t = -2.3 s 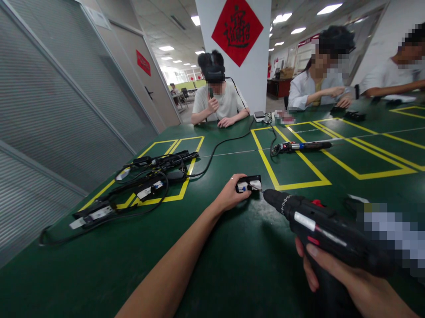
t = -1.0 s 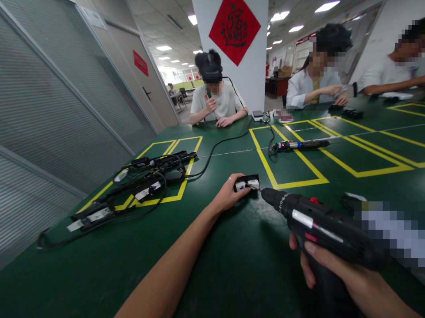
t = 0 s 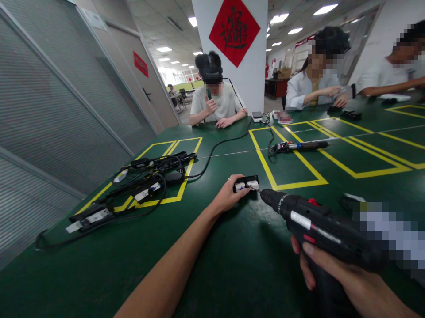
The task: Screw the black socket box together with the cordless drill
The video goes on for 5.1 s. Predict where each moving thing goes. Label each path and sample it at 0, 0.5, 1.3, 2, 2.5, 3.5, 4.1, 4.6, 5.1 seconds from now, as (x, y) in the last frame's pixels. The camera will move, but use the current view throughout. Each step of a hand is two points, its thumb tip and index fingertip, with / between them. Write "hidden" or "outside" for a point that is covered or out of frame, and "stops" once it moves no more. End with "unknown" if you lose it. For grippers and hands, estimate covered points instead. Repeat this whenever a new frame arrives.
right hand: (305, 240)/(297, 254) (306, 239)/(296, 248) (307, 239)/(296, 246) (305, 238)/(297, 248) (305, 240)/(296, 250) (305, 239)/(294, 246) (305, 242)/(294, 248) (304, 240)/(291, 245) (305, 239)/(294, 248)

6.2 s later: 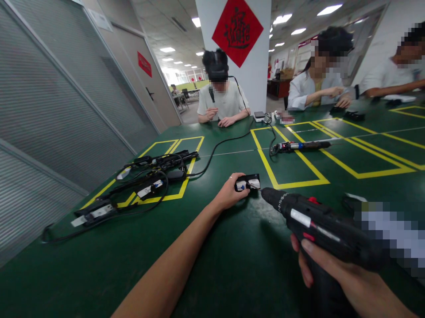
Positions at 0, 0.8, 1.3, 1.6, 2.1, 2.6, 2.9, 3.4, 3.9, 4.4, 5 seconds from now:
right hand: (304, 238)/(295, 250) (304, 237)/(291, 243) (302, 238)/(292, 248) (303, 236)/(293, 245) (303, 237)/(295, 248) (302, 239)/(296, 255) (302, 237)/(292, 248) stops

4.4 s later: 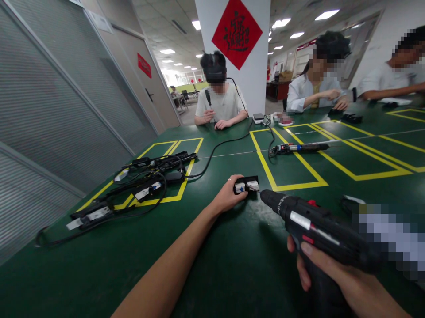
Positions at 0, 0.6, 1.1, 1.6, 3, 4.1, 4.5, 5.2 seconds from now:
left hand: (246, 194)/(245, 178) (248, 194)/(246, 178) (247, 194)/(245, 178) (248, 194)/(246, 179) (248, 194)/(248, 179) (248, 194)/(250, 179) (248, 194)/(251, 179) (249, 194)/(252, 186)
right hand: (303, 241)/(291, 251) (302, 240)/(293, 252) (304, 241)/(294, 249) (305, 242)/(293, 251) (303, 249)/(289, 259) (302, 246)/(299, 269) (303, 245)/(293, 254) (303, 243)/(293, 252)

